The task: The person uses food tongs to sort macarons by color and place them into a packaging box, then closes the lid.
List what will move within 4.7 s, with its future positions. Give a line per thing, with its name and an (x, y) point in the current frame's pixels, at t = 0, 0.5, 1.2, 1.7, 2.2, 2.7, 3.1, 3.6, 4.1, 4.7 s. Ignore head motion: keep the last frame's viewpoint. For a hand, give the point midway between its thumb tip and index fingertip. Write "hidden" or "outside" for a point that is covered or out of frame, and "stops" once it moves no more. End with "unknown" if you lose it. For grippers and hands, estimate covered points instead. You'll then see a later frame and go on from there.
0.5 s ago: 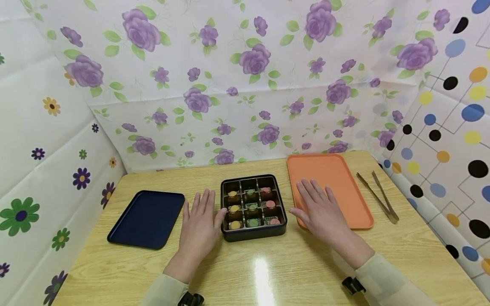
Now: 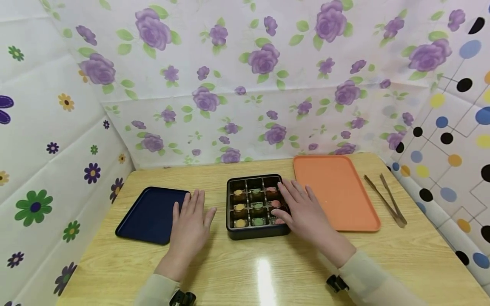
left hand: (208, 198) (191, 201) (169, 203) (152, 203) (145, 203) (140, 202) (137, 203) (135, 206) stops
right hand: (273, 197) (247, 205) (212, 214) (190, 222) (178, 228) (175, 228) (171, 229) (168, 234) (168, 232) (170, 224)

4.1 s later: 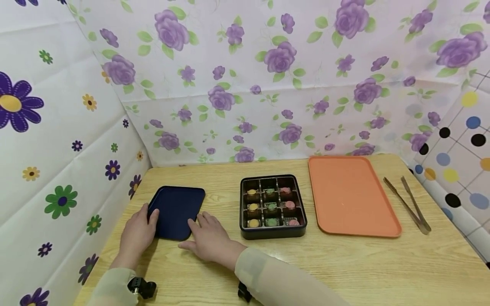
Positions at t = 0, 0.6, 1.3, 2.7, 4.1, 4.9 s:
dark blue square box lid: (174, 212) (176, 213) (186, 193) (243, 167) (265, 154) (274, 168)
left hand: (152, 205) (151, 205) (163, 192) (208, 171) (230, 158) (233, 170)
right hand: (183, 229) (185, 222) (198, 198) (268, 172) (294, 154) (304, 163)

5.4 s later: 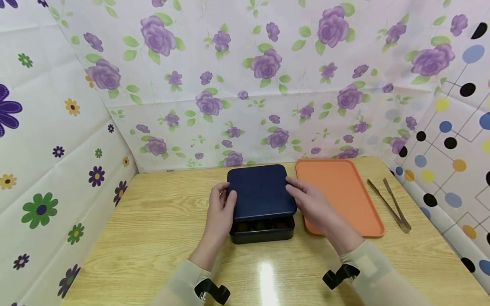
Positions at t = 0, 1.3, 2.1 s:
dark blue square box lid: (261, 191) (260, 203) (260, 203)
left hand: (230, 186) (233, 200) (229, 200)
right hand: (283, 179) (278, 195) (277, 200)

